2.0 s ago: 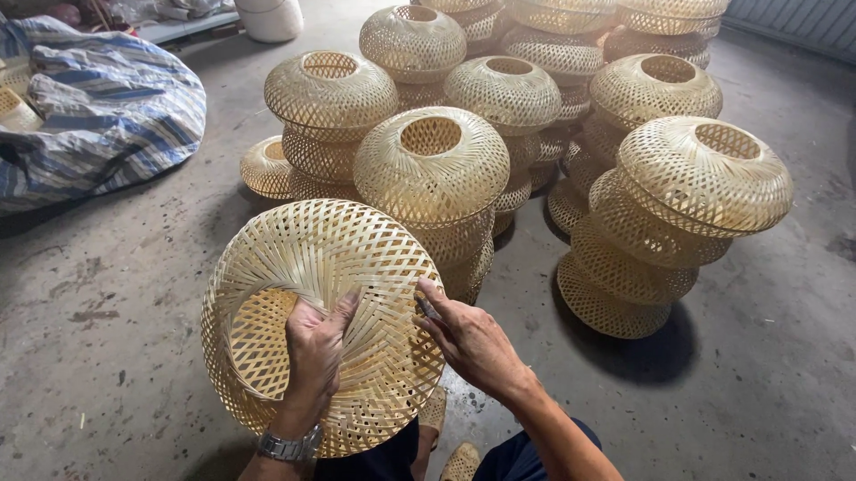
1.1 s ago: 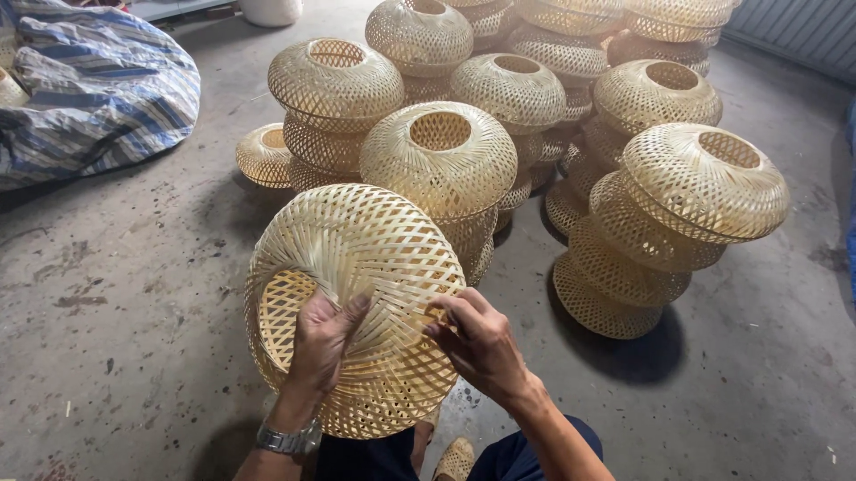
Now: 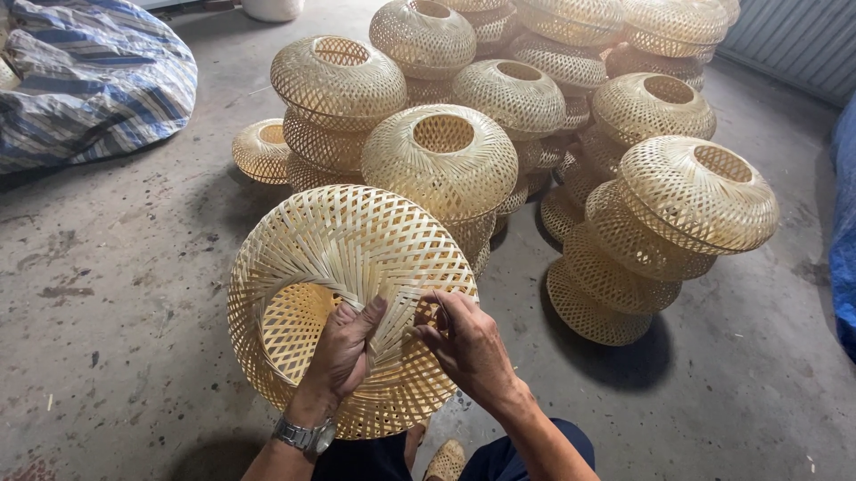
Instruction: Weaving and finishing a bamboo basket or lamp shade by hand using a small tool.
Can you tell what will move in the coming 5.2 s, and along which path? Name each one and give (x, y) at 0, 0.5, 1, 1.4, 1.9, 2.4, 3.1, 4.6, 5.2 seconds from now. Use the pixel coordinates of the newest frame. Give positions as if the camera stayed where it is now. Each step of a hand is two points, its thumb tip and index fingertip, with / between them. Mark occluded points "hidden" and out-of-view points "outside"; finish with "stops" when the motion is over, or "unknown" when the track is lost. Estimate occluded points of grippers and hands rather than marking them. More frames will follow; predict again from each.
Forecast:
woven bamboo lamp shade: (352, 310) (350, 311) (363, 304) (363, 307) (366, 309) (369, 312) (368, 311) (360, 289) (370, 289)
small knife with long handle: (463, 342) (461, 344) (488, 346) (502, 343) (506, 339) (507, 340) (504, 361) (508, 358) (493, 376)
left hand: (373, 299)/(393, 311) (373, 300)/(392, 309) (355, 290)/(364, 303) (343, 290)/(344, 313) (344, 289)/(358, 298) (353, 291)/(372, 292) (342, 281)/(356, 272) (376, 302)/(375, 279) (375, 310)/(373, 289)
right hand: (413, 331)/(422, 294) (409, 336)/(417, 301) (438, 330)/(445, 315) (461, 318)/(462, 299) (440, 332)/(450, 310) (446, 336)/(451, 316) (466, 318)/(466, 296) (457, 331)/(468, 294) (441, 350)/(466, 288)

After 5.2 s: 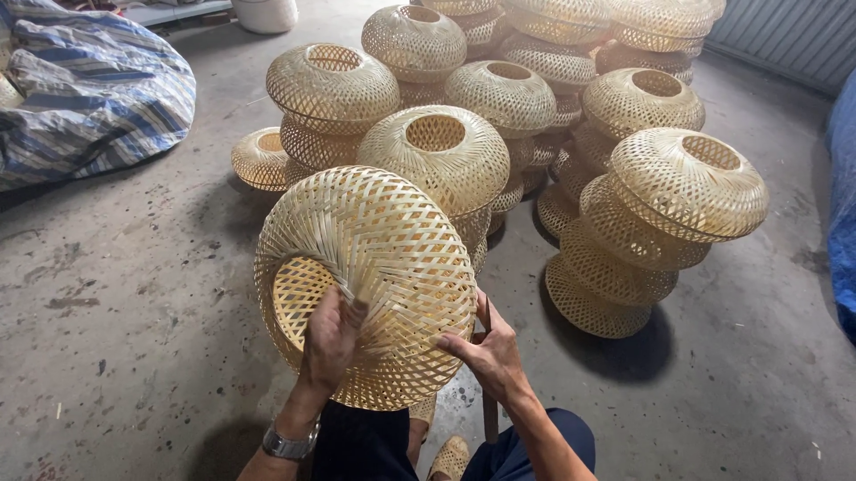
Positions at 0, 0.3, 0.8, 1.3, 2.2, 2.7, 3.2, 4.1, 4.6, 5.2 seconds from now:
small knife with long handle: (488, 367) (491, 373) hidden hidden hidden (518, 343) (515, 359) (489, 353) (477, 343) (499, 336)
left hand: (371, 308)/(369, 287) (375, 289)/(367, 266) (401, 302)/(403, 276) (404, 307)/(406, 285) (404, 310)/(407, 287) (378, 309)/(385, 290) (376, 273)/(374, 258) (358, 278)/(355, 266) (363, 273)/(357, 254) (358, 272)/(361, 251)
right hand: (435, 343)/(459, 283) (445, 339)/(476, 287) (422, 316)/(429, 284) (424, 314)/(434, 284) (422, 321)/(431, 294) (457, 311)/(490, 254) (456, 320)/(484, 269) (431, 319)/(456, 265) (426, 332)/(447, 274) (454, 286)/(451, 270)

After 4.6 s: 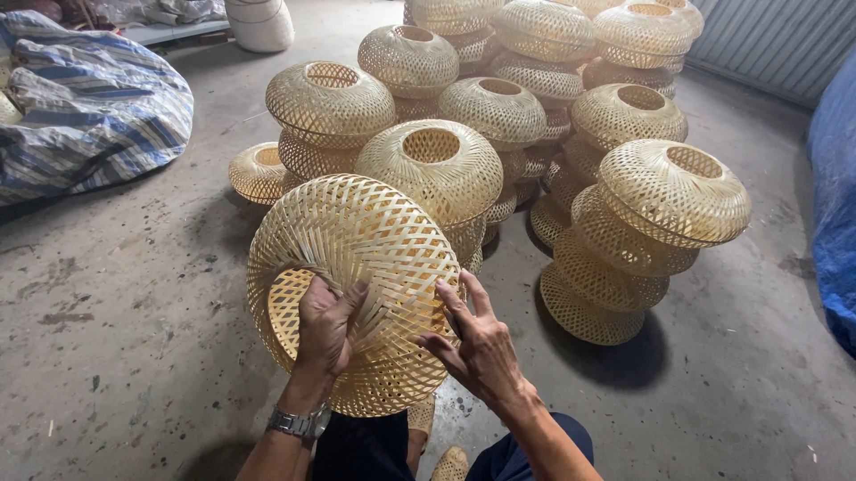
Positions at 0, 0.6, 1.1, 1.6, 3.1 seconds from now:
woven bamboo lamp shade: (354, 294) (370, 289) (371, 300) (374, 306) (359, 278)
small knife with long handle: (471, 350) (492, 343) (496, 344) (496, 343) (502, 354)
left hand: (359, 282)/(353, 263) (354, 281)/(357, 260) (353, 275)/(355, 261) (354, 272)/(359, 258) (371, 299)/(369, 261)
right hand: (420, 340)/(441, 282) (448, 294)/(445, 278) (447, 322)/(451, 301) (441, 338)/(441, 304) (458, 307)/(480, 276)

